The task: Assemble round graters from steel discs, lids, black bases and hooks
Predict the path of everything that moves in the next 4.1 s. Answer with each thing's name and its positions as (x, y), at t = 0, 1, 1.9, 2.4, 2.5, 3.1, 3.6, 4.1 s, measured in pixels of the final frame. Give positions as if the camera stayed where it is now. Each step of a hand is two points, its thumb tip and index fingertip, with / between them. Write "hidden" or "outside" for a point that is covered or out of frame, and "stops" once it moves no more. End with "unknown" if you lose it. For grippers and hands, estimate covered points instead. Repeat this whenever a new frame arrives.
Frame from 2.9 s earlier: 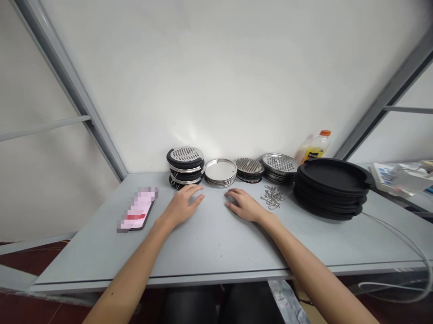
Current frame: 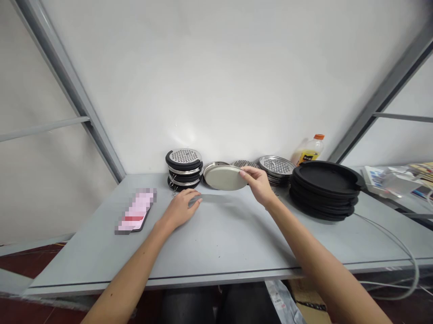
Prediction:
plain round steel tray: (225, 178) (216, 206) (215, 208) (215, 209) (215, 209) (217, 208) (219, 207) (222, 208)
left hand: (200, 199)/(203, 195) (201, 200)/(205, 199) (210, 221)/(210, 201) (209, 225)/(210, 200) (209, 225)/(210, 200) (208, 220)/(209, 200) (210, 221)/(210, 201) (211, 222)/(211, 201)
right hand: (240, 172)/(238, 172) (223, 215)/(222, 216) (221, 218)/(218, 196) (223, 227)/(218, 200) (222, 223)/(218, 200) (229, 200)/(227, 193) (236, 191)/(235, 182) (248, 176)/(250, 167)

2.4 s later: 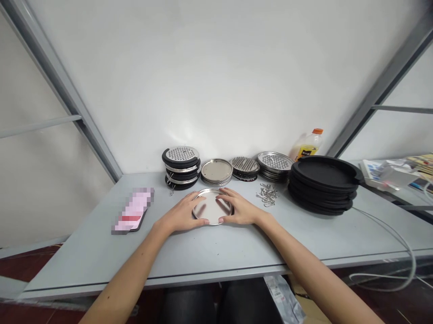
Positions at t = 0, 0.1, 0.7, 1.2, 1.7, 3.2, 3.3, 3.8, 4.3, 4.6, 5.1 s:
flat perforated steel disc: (244, 164) (244, 164) (244, 164) (244, 164) (243, 163) (253, 146) (247, 147) (226, 192) (222, 204) stops
right hand: (221, 224)/(216, 197) (220, 220)/(216, 198) (227, 197)/(225, 190) (233, 188)/(233, 179) (245, 173)/(248, 163) (263, 147)/(264, 148) (259, 149)/(261, 151) (239, 186)/(236, 185) (240, 201)/(235, 197) (238, 201)/(233, 186) (239, 204)/(232, 196)

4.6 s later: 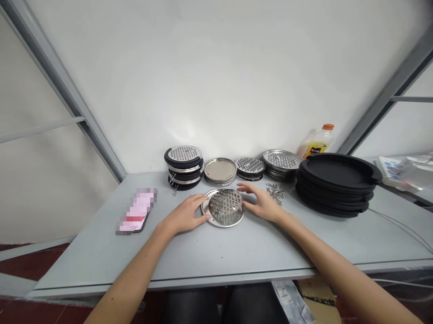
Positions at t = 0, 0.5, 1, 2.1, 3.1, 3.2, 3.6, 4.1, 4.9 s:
plain round steel tray: (222, 208) (224, 208) (224, 209) (223, 208) (221, 208) (222, 210) (226, 220) (224, 216) (223, 217)
flat perforated steel disc: (226, 206) (227, 207) (228, 206) (224, 207) (222, 208) (222, 210) (225, 219) (224, 216) (222, 216)
left hand: (211, 217)/(212, 198) (211, 218)/(212, 203) (211, 217)/(214, 206) (211, 216)/(212, 204) (214, 221)/(211, 200) (215, 221)/(212, 200) (217, 230)/(217, 199) (216, 213)/(211, 195) (217, 243)/(216, 200)
right hand: (242, 202)/(237, 186) (243, 206)/(236, 197) (243, 203)/(239, 188) (245, 204)/(234, 202) (239, 214)/(231, 199) (239, 214)/(231, 198) (231, 209)/(219, 198) (230, 198)/(221, 195) (225, 201)/(218, 199)

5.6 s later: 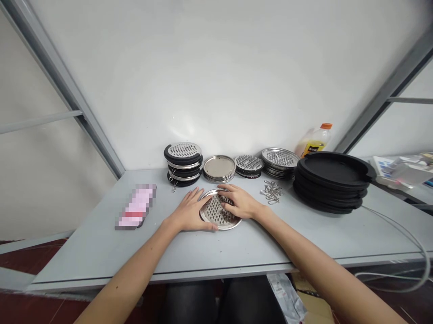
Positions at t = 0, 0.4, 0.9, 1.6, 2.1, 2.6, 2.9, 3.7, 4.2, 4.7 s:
right hand: (223, 205)/(216, 195) (221, 205)/(216, 199) (220, 202)/(218, 200) (222, 196)/(217, 192) (224, 196)/(215, 184) (220, 196)/(215, 190) (223, 194)/(216, 194) (232, 191)/(223, 190) (230, 195)/(220, 188) (229, 194)/(221, 189)

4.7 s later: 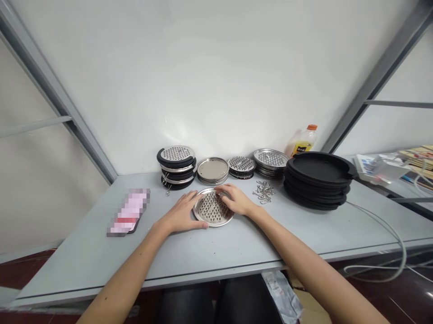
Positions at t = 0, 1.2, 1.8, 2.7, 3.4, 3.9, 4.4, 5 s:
perforated steel lid with rim: (271, 157) (271, 157) (271, 157) (269, 157) (266, 157) (258, 148) (203, 188) (215, 185)
left hand: (208, 228)/(204, 194) (206, 222)/(203, 196) (204, 221)/(202, 194) (204, 221)/(202, 194) (205, 221)/(202, 194) (204, 221)/(203, 190) (201, 212)/(200, 193) (206, 212)/(190, 174)
right hand: (223, 196)/(214, 191) (221, 194)/(215, 191) (222, 187)/(216, 189) (263, 163)/(263, 163) (268, 154)/(267, 157) (259, 146)/(257, 146) (220, 166)/(217, 170) (233, 172)/(230, 173)

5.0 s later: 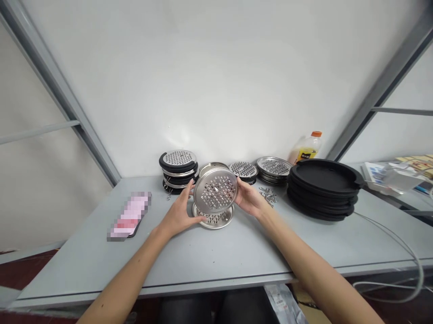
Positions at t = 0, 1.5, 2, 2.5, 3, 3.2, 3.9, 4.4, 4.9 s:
perforated steel lid with rim: (215, 191) (212, 197) (212, 193) (209, 195) (213, 206) stops
left hand: (206, 218)/(191, 179) (203, 207)/(197, 188) (195, 196)/(197, 191) (197, 202)/(194, 186) (204, 231)/(201, 192) (204, 230)/(201, 191) (204, 229)/(203, 194) (205, 230)/(202, 194) (208, 229)/(203, 193)
right hand: (234, 178)/(231, 179) (227, 195)/(222, 183) (225, 195)/(221, 182) (227, 205)/(220, 184) (233, 221)/(223, 185) (233, 222)/(223, 188) (232, 224)/(222, 188) (229, 225)/(218, 189) (224, 228)/(216, 192)

